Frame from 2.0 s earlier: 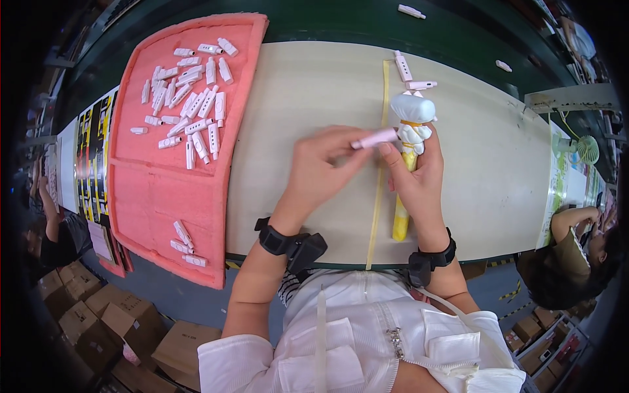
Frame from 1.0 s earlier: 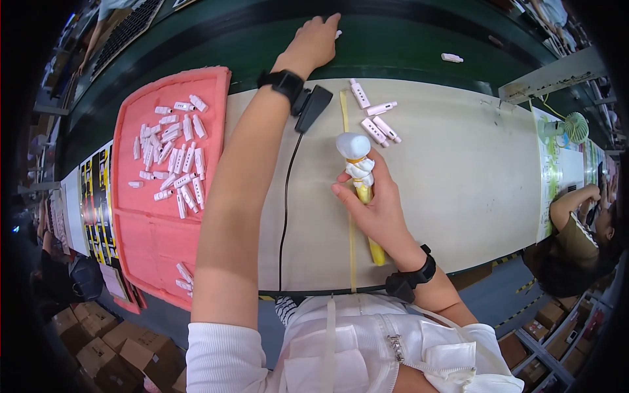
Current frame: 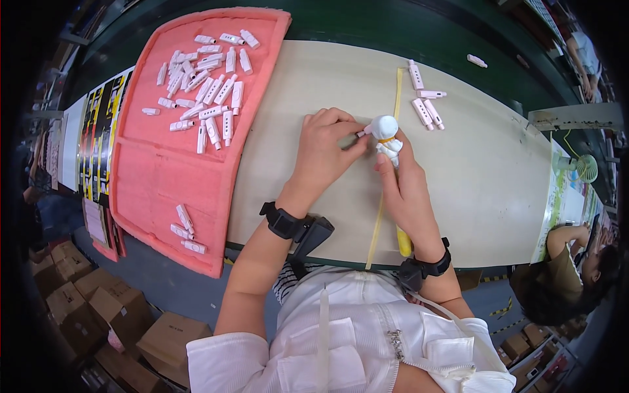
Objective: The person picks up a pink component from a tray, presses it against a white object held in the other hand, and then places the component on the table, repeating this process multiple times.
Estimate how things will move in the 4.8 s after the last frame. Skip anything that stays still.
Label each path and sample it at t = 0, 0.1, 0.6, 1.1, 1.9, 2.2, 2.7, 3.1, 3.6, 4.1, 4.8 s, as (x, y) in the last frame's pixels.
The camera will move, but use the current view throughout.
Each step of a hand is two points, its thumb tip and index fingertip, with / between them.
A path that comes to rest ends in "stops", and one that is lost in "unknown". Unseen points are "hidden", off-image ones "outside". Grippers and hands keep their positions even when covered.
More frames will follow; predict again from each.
yellow-handled mallet with cloth-wrapped head: (392, 172) (398, 171) (414, 161) (413, 162) (420, 159) (415, 161) (411, 165) (389, 172) (397, 170) (411, 163) (412, 161)
pink plastic component: (369, 129) (372, 129) (384, 138) (391, 142) hidden hidden hidden hidden hidden hidden hidden
pink plastic component: (477, 61) (477, 61) (477, 61) (477, 61) (477, 61) (430, 35) (413, 83) (370, 125) (362, 126) (383, 137) (372, 117)
left hand: (363, 139)/(361, 127) (364, 140)/(361, 129) (368, 148)/(371, 136) (381, 153)/(387, 139) (353, 76)/(356, 68) (425, 33)/(428, 25) (366, 93)/(362, 84) (358, 137)/(356, 124) (359, 141)/(360, 132) (374, 150)/(374, 142) (354, 127)/(354, 116)
right hand: (382, 155)/(390, 126) (385, 155)/(394, 124) (399, 144)/(412, 122) (395, 143)/(411, 123) (406, 137)/(423, 117) (401, 139)/(420, 118) (406, 145)/(410, 122) (381, 153)/(386, 125) (383, 156)/(394, 126) (399, 139)/(408, 123) (396, 139)/(411, 120)

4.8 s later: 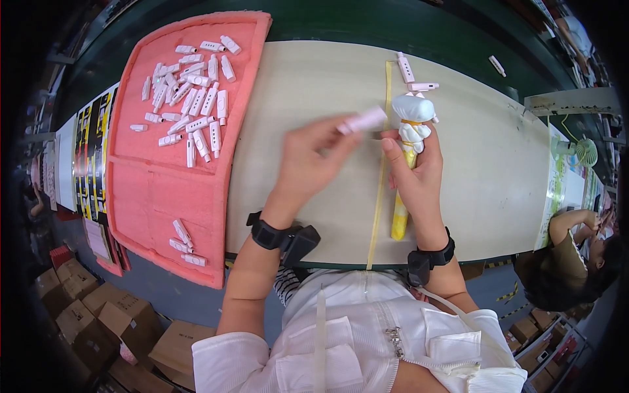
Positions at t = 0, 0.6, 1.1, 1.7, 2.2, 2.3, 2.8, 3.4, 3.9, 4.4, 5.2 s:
yellow-handled mallet with cloth-wrapped head: (409, 158) (414, 157) (408, 163) (392, 170) (406, 160) (409, 159) (407, 159) (403, 163) (401, 163) (395, 170) (410, 155)
pink plastic component: (405, 68) (408, 69) (356, 115) (361, 130) (376, 138) (381, 140) (377, 143) hidden hidden hidden hidden
pink plastic component: (502, 29) (502, 29) (502, 29) (502, 29) (502, 29) (502, 29) (502, 29) (502, 29) outside (369, 129) (382, 139)
left hand: (347, 127)/(346, 116) (392, 66)/(402, 59) (363, 120)/(371, 99) (352, 142)/(350, 129) (366, 146)/(365, 135) (372, 148)/(372, 138) (369, 148)/(372, 137) outside (337, 3)/outside (358, 137)/(360, 121) (369, 146)/(368, 134)
right hand: (391, 137)/(406, 115) (398, 135)/(413, 112) (396, 142)/(400, 118) (376, 157)/(384, 123) (390, 138)/(398, 120) (392, 135)/(402, 118) (387, 144)/(402, 118) (382, 151)/(399, 121) (383, 152)/(400, 119) (388, 151)/(389, 124) (390, 137)/(403, 116)

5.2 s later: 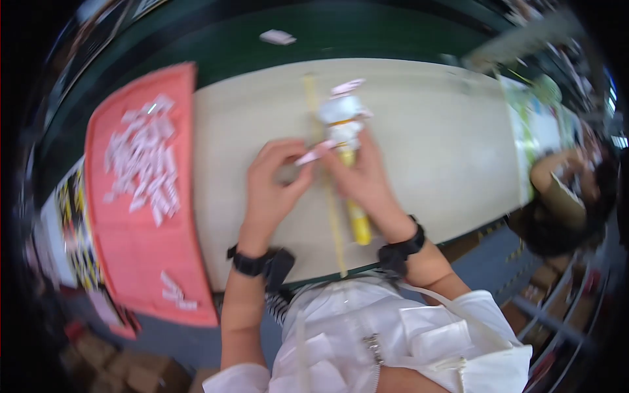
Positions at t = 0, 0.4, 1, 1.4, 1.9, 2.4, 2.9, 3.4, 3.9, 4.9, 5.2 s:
yellow-handled mallet with cloth-wrapped head: (348, 159) (333, 161) (337, 170) (336, 166) (341, 172) (354, 162) (348, 167) (334, 182) (333, 191) (347, 165) (372, 154)
pink plastic component: (277, 37) (277, 37) (277, 37) (231, 51) (322, 177) (318, 152) (294, 165) (296, 152) (299, 157) (305, 153) (153, 160)
left hand: (306, 164)/(302, 153) (292, 159)/(291, 154) (199, 103)/(197, 91) (236, 55)/(235, 41) (281, 144)/(276, 126) (325, 163)/(311, 150) (290, 164)/(295, 146) (299, 161)/(290, 154) (302, 162)/(297, 156) (294, 162)/(292, 151) (170, 162)/(180, 148)
right hand: (322, 149)/(332, 124) (311, 156)/(328, 119) (315, 162)/(322, 130) (315, 157)/(323, 125) (322, 160)/(327, 129) (339, 144)/(338, 124) (331, 152)/(333, 122) (318, 170)/(315, 137) (317, 173)/(318, 140) (323, 152)/(336, 122) (356, 126)/(364, 114)

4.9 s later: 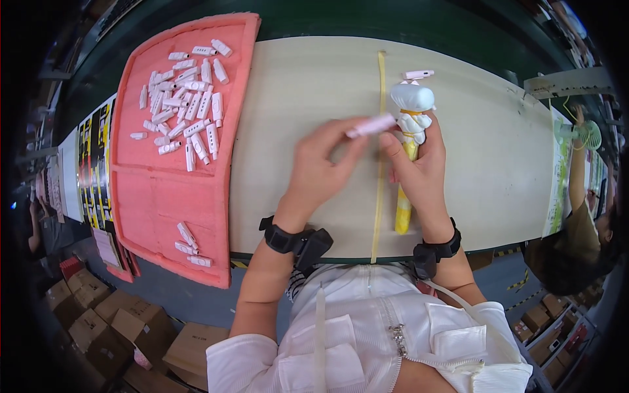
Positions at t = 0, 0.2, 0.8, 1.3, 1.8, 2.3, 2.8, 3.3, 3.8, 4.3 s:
yellow-handled mallet with cloth-wrapped head: (409, 149) (435, 145) (441, 147) (386, 169) (383, 169) (406, 151) (405, 153) (416, 149) (446, 147) (445, 147)
pink plastic component: (371, 126) (202, 97) hidden hidden hidden hidden hidden hidden hidden hidden
pink plastic component: (419, 75) (419, 75) (421, 67) (351, 130) (353, 131) (375, 137) (374, 143) (295, 91) hidden hidden
pink plastic component: (412, 96) (412, 96) (412, 96) (412, 96) (412, 96) (412, 96) (412, 96) (412, 96) (412, 96) (398, 83)
left hand: (357, 133)/(356, 122) (221, 104)/(234, 91) (420, 67)/(414, 54) (348, 138)/(344, 125) (349, 141)/(347, 130) (366, 145)/(368, 133) (368, 154)/(371, 135) (281, 121)/(282, 105) (402, 99)/(407, 82) (401, 99)/(396, 87)
right hand: (390, 129)/(406, 105) (428, 113)/(434, 104) (442, 110)/(446, 108) (381, 147)/(378, 119) (374, 148)/(377, 119) (384, 131)/(398, 107) (380, 137)/(397, 107) (403, 124)/(411, 106) (460, 119)/(453, 110) (457, 122)/(451, 112)

